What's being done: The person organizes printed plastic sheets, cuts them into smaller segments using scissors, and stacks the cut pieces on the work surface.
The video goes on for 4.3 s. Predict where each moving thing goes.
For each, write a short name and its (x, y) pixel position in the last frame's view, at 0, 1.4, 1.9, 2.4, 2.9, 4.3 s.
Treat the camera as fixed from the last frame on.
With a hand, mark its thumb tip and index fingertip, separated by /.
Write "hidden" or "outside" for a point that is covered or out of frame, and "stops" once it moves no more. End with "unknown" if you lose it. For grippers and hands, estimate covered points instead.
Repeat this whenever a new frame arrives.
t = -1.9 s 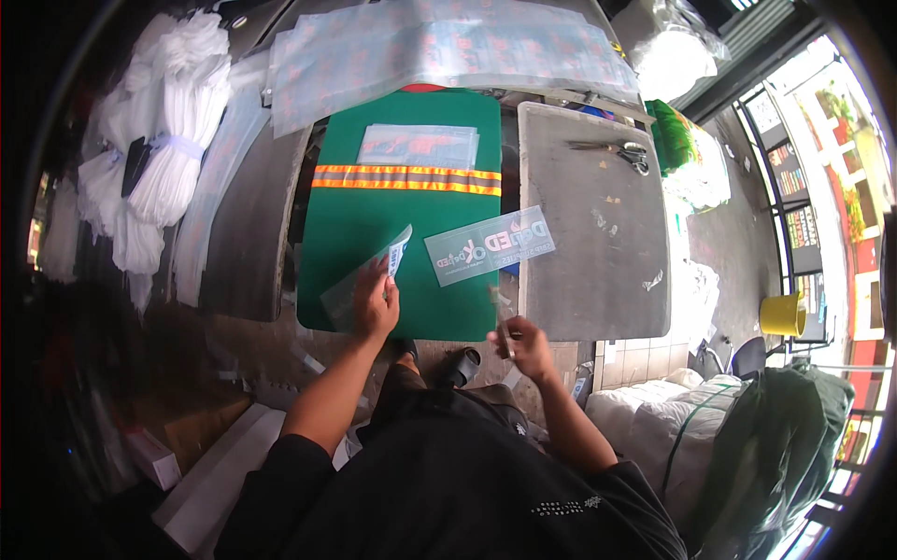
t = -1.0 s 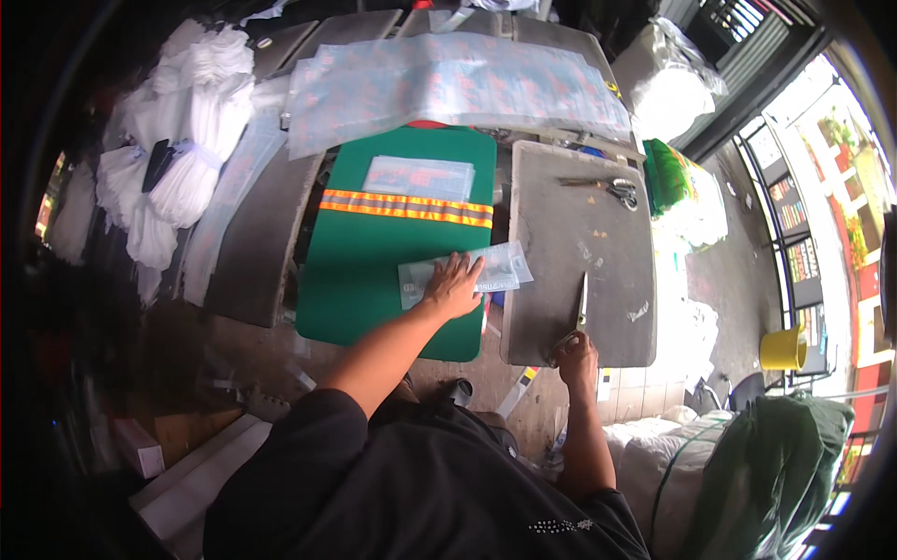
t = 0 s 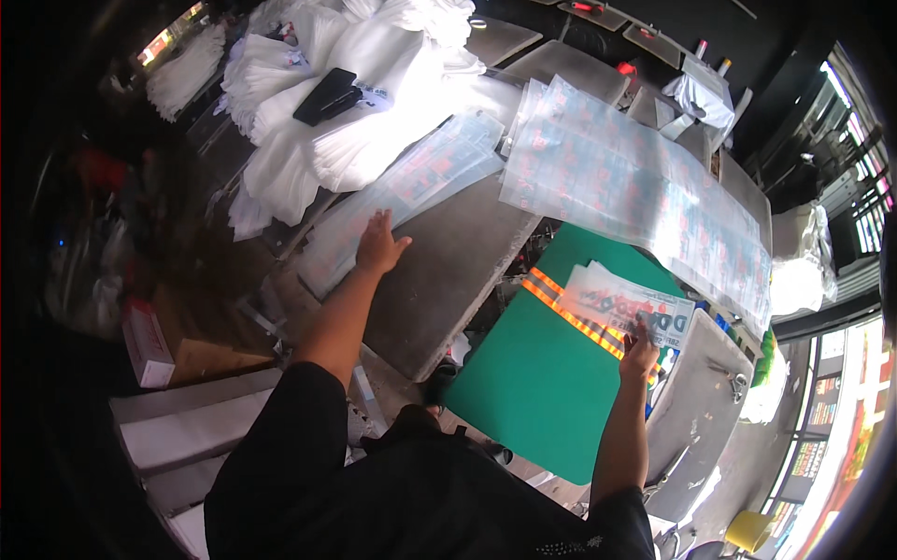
large gold-handled scissors: (669, 473) (669, 473) (661, 475) (570, 470) (576, 444) (551, 409)
printed plastic strip: hidden (577, 400) (580, 385) (583, 397) (581, 396) (609, 407)
left hand: (410, 237)/(390, 205) (554, 403)/(571, 399) (565, 406)/(579, 373) (564, 410)/(574, 374) (564, 411)/(572, 371) (629, 431)/(638, 391)
right hand: (640, 319)/(643, 313) (634, 469)/(646, 466) (635, 488)/(643, 488) (565, 492)/(554, 491) (568, 462)/(562, 468) (594, 460)/(599, 453)

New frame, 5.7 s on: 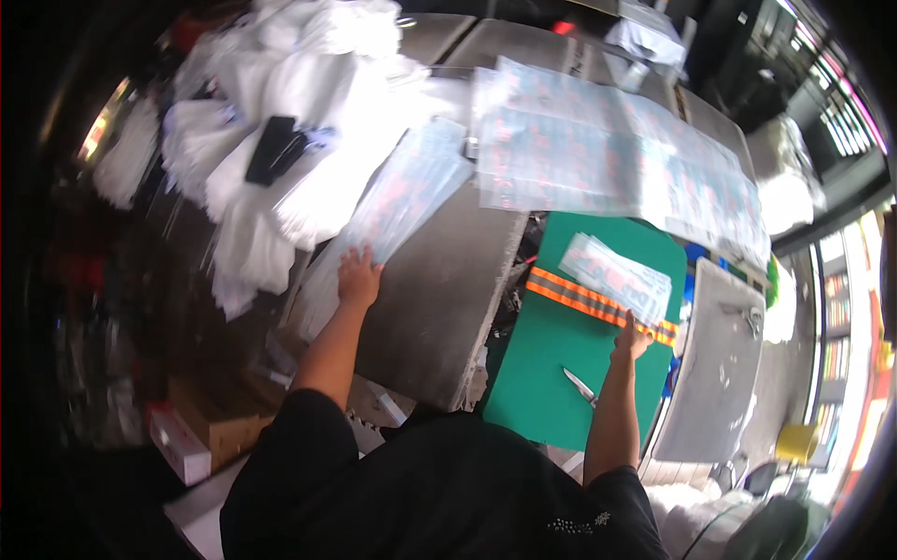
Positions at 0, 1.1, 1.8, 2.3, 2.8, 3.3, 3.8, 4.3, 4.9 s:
large gold-handled scissors: (586, 392) (588, 406) (596, 441) (587, 426) (590, 416) (594, 405) (598, 408) (590, 407) (590, 407)
printed plastic strip: hidden (604, 356) (602, 352) (600, 357) (600, 357) (599, 358) (542, 335) (645, 375) (631, 364)
short printed plastic piece: hidden hidden hidden hidden hidden hidden (646, 389) (646, 382) (631, 379)
left hand: (377, 264)/(364, 241) (585, 375)/(597, 346) (587, 357)/(588, 324) (590, 370)/(595, 335) unknown
right hand: (630, 312)/(639, 319) (594, 436)/(602, 420) (591, 470)/(584, 473) (586, 448)/(570, 448) (582, 434)/(573, 438) (590, 413)/(579, 419) (588, 437)/(594, 433) (670, 384)/(673, 378) (648, 378)/(667, 347)

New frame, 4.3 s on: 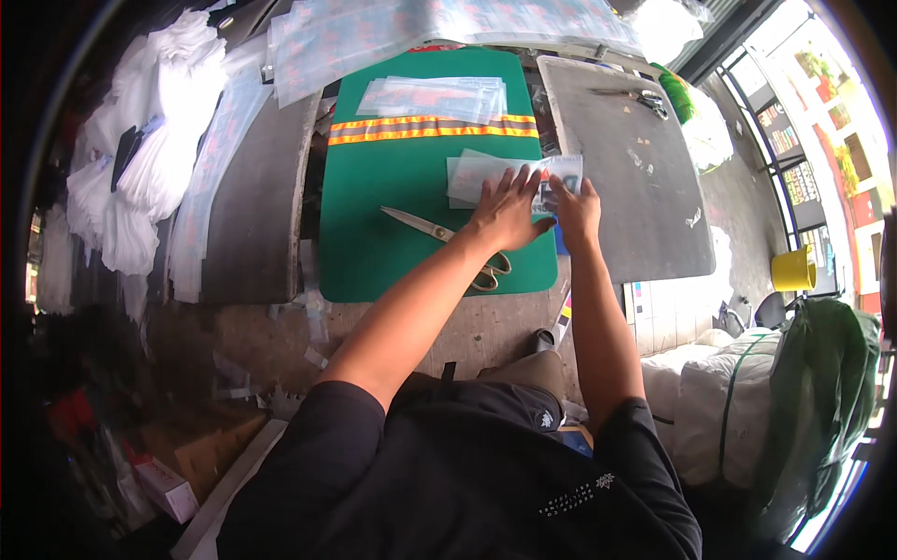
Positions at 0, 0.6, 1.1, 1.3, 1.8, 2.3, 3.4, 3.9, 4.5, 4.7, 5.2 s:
printed plastic strip: (512, 179) (496, 180) (438, 102) (430, 104) stops
short printed plastic piece: (519, 188) (506, 198) (445, 106) hidden hidden hidden hidden hidden hidden hidden hidden
printed plastic strip: hidden hidden hidden hidden hidden hidden (525, 125) (431, 43) (431, 158) (434, 158) (439, 160)
left hand: (541, 210)/(529, 163) (460, 194)/(459, 151) (339, 114)/(309, 77) (250, 189)/(221, 167) (210, 272)/(198, 266) (201, 262)/(193, 259) (529, 111)/(528, 108) (343, 27)/(351, 16) (339, 183)/(340, 171) (373, 168)/(370, 152) (432, 178)/(431, 142)
right hand: (550, 174)/(560, 176) (534, 192)/(541, 152) (486, 94)/(506, 67) (414, 97)/(433, 59) (241, 195)/(239, 157) (240, 202)/(239, 167) (544, 116)/(532, 80) (533, 95)/(536, 87) (507, 177)/(502, 165) (494, 195)/(490, 181) (481, 276)/(482, 265)

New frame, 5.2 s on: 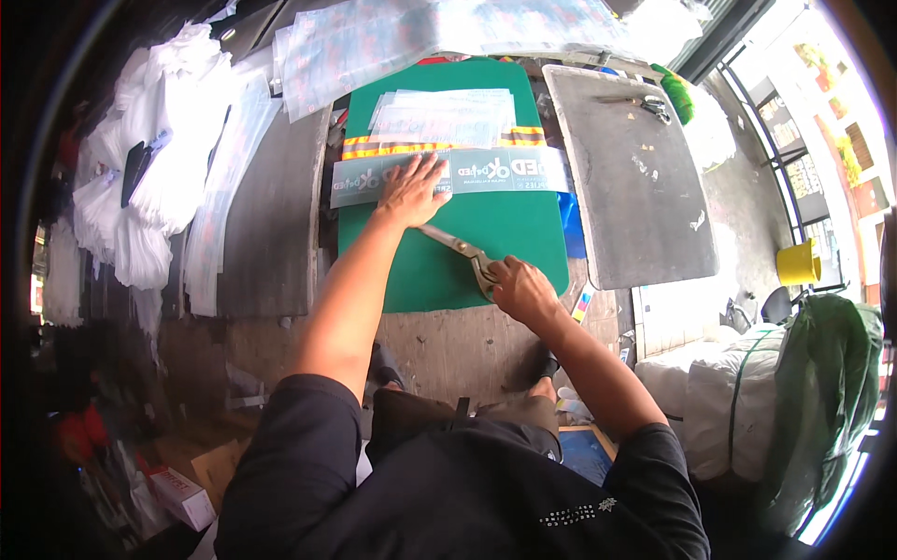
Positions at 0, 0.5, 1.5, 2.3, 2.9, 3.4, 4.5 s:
large gold-handled scissors: (462, 248) (473, 266) (460, 228) (449, 186) (459, 244) (468, 261) (468, 261)
printed plastic strip: (451, 172) (449, 180) (448, 177) (439, 176) (375, 195) (501, 164) (440, 112)
short printed plastic piece: hidden hidden hidden hidden (516, 176) (516, 176) (445, 114)
left hand: (445, 190)/(443, 155) (433, 193)/(434, 165) (438, 193)/(440, 165) (439, 192)/(441, 167) (399, 199)/(383, 166) (534, 174)/(521, 139) (363, 145)/(350, 112)
right hand: (496, 285)/(497, 274) (486, 290)/(475, 304) (454, 234)/(460, 257) (442, 194)/(449, 216) (459, 298)/(473, 287) (514, 233)/(528, 229) (475, 120)/(476, 121)

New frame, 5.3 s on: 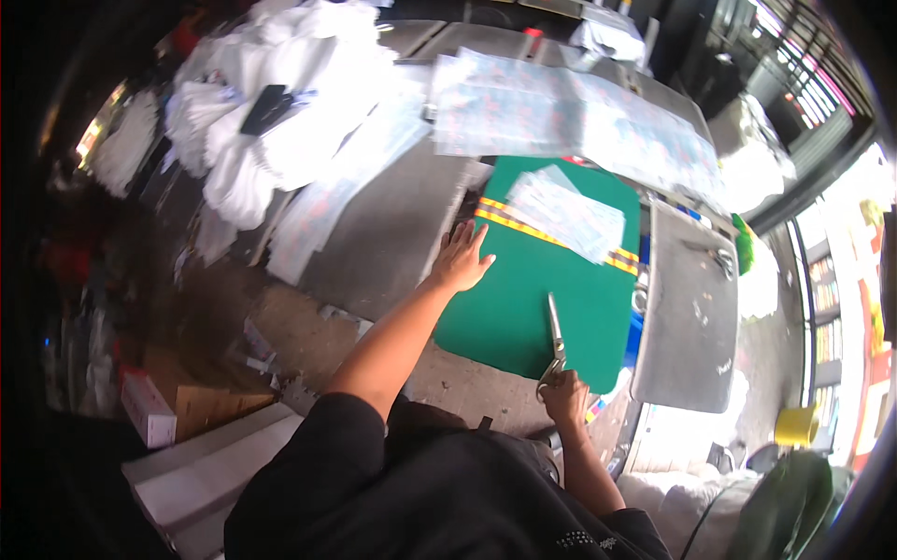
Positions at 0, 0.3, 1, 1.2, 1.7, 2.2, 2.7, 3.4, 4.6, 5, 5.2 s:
large gold-handled scissors: (556, 347) (559, 361) (587, 255) (574, 316) (595, 264) (593, 221) (566, 284) (569, 282) (672, 386) (572, 361) (542, 367)
left hand: (489, 253)/(480, 219) (503, 280)/(500, 246) (524, 269)/(528, 231) (519, 272)/(522, 237) (522, 251)/(524, 217) (532, 273)/(526, 239) (441, 229)/(436, 216) (333, 220)/(326, 209) (494, 293)/(513, 274) (529, 299)/(536, 265) (515, 295)/(522, 268)
right hand: (548, 382)/(560, 374) (546, 388)/(545, 392) (566, 267)/(563, 289) (560, 308)/(550, 332) (577, 271)/(569, 296) (590, 224)/(581, 221) (551, 313)/(562, 315) (549, 312)/(556, 315) (635, 408)/(638, 413) (554, 396)/(555, 399) (535, 400)/(529, 410)

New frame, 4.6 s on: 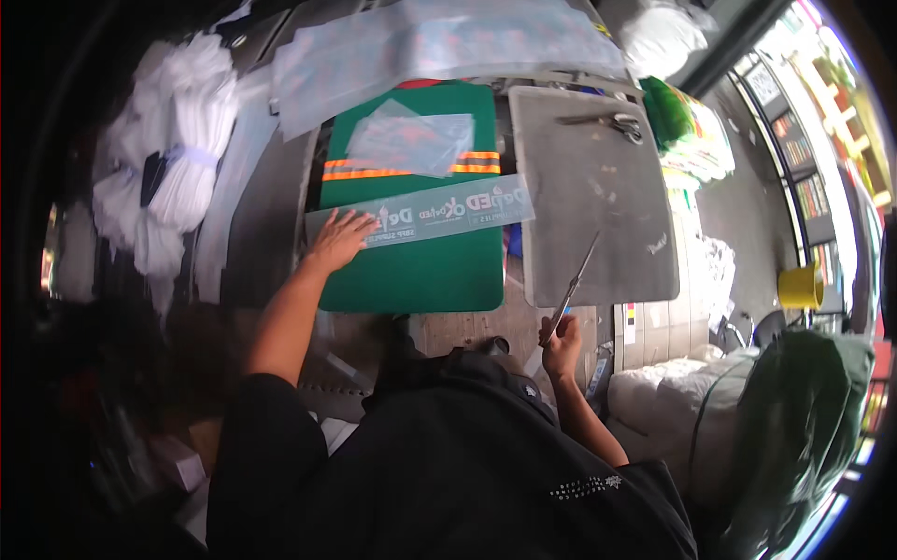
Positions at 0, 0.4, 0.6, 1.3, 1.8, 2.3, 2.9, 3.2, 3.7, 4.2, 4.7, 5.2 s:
large gold-handled scissors: (573, 284) (431, 287) (401, 303) (386, 277) (383, 255) (396, 235) (588, 228) (586, 229) (577, 220) stops
printed plastic strip: (423, 213) (416, 214) (405, 223) (398, 226) (376, 228) (351, 229) (443, 219) (447, 222) (452, 226) (395, 164) (413, 143) (413, 143)
short printed plastic piece: hidden hidden hidden hidden hidden (452, 221) (452, 221) (463, 222) (458, 226) (398, 162) (410, 145) (410, 145)
printed plastic strip: hidden hidden hidden hidden hidden hidden hidden hidden hidden hidden (231, 195) (335, 227)
left hand: (363, 242)/(374, 218) (395, 236)/(392, 202) (381, 238)/(379, 210) (388, 231)/(382, 203) unknown
right hand: (545, 315)/(554, 319) (438, 325)/(446, 327) (416, 334)/(421, 344) (389, 304)/(402, 314) (387, 280)/(398, 293) (401, 268)/(413, 275) (584, 263)/(592, 263) (572, 260)/(578, 253) (469, 233)/(474, 192) (422, 152)/(423, 138) (367, 212)/(373, 202) (360, 223)/(372, 210)

